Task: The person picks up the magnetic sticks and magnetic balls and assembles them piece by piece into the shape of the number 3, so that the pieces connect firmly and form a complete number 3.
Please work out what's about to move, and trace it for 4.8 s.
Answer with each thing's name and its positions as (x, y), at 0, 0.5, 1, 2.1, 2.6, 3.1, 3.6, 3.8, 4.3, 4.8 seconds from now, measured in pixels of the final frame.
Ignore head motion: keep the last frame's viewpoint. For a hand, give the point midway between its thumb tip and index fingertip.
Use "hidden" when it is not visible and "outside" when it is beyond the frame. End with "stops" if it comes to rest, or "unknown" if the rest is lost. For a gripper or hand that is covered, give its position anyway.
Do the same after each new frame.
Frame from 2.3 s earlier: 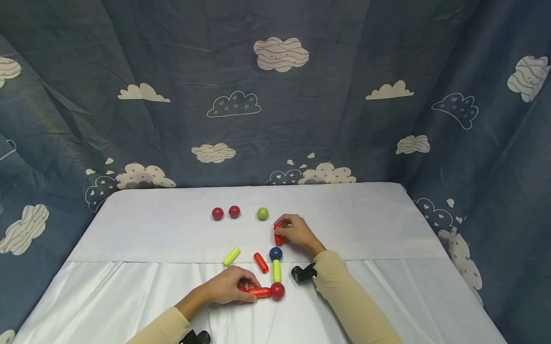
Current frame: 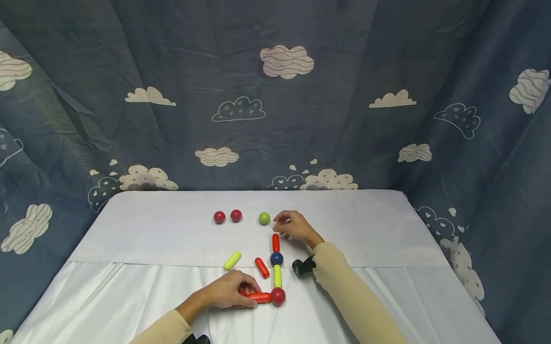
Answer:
green magnetic ball: (264, 219) (264, 219) (265, 218) (269, 216) (272, 219) (275, 224) (275, 228) stops
right hand: (281, 225) (278, 218) (272, 219) (273, 216) (276, 219) (279, 221) (278, 224) stops

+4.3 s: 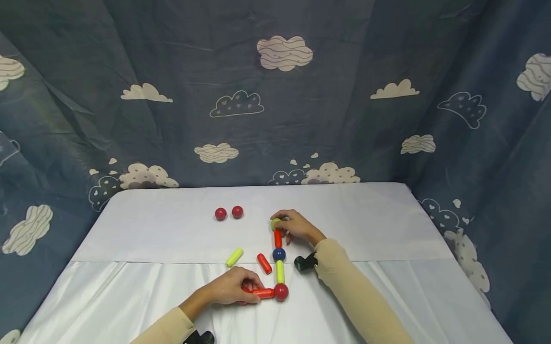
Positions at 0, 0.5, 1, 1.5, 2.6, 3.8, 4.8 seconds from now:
red magnetic stick: (264, 264) (264, 264) (264, 264) (264, 264) (262, 264) (257, 237) (259, 220)
right hand: (280, 222) (279, 222) (278, 219) (270, 243) (266, 263) (263, 239) (267, 220)

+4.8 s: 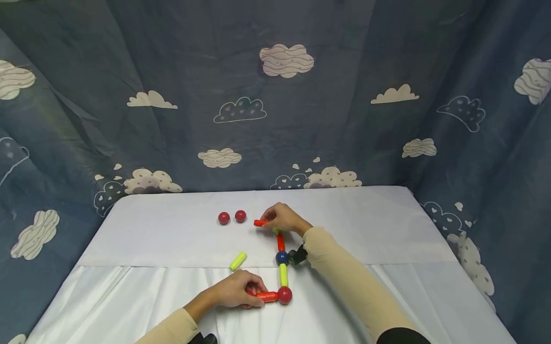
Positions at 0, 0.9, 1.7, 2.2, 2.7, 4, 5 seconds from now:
left hand: (273, 298) (273, 298) (274, 298) (274, 298) (275, 298) (274, 298) (264, 251)
right hand: (270, 224) (272, 228) (273, 226) (283, 219) (294, 231) (289, 238) (288, 238)

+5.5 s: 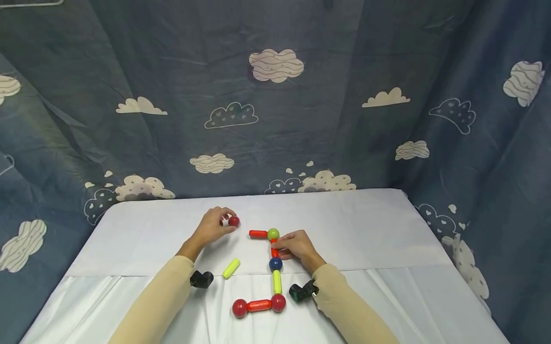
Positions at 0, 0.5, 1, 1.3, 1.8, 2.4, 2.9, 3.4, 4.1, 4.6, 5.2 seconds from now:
red magnetic ball: (234, 222) (234, 221) (235, 222) (238, 225) (239, 233) (243, 234) stops
left hand: (244, 222) (245, 222) (246, 223) (248, 226) (251, 233) (254, 234) (254, 235) (255, 236) (249, 238) (244, 250) (246, 262)

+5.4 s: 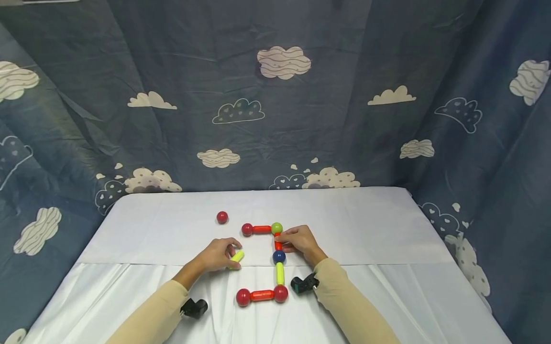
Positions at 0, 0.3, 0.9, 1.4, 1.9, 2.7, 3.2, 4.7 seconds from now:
yellow magnetic stick: (236, 258) (236, 259) (245, 258) (256, 258) (261, 259) stops
left hand: (249, 256) (248, 259) (257, 259) (268, 259) (272, 259) (273, 259) (258, 252) (234, 218)

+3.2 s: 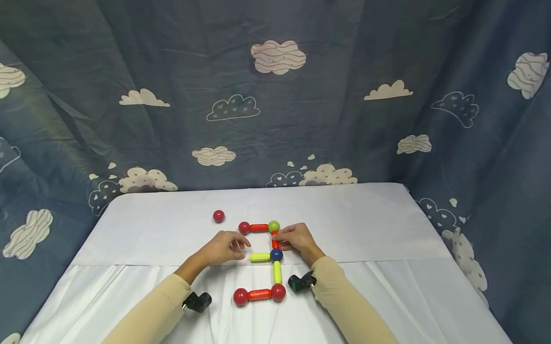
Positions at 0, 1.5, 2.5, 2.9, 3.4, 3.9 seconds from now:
red magnetic ball: (219, 216) (218, 215) (219, 229) (224, 237) (234, 250) hidden
left hand: (255, 251) (231, 216) (232, 229) (237, 237) (245, 249) unknown

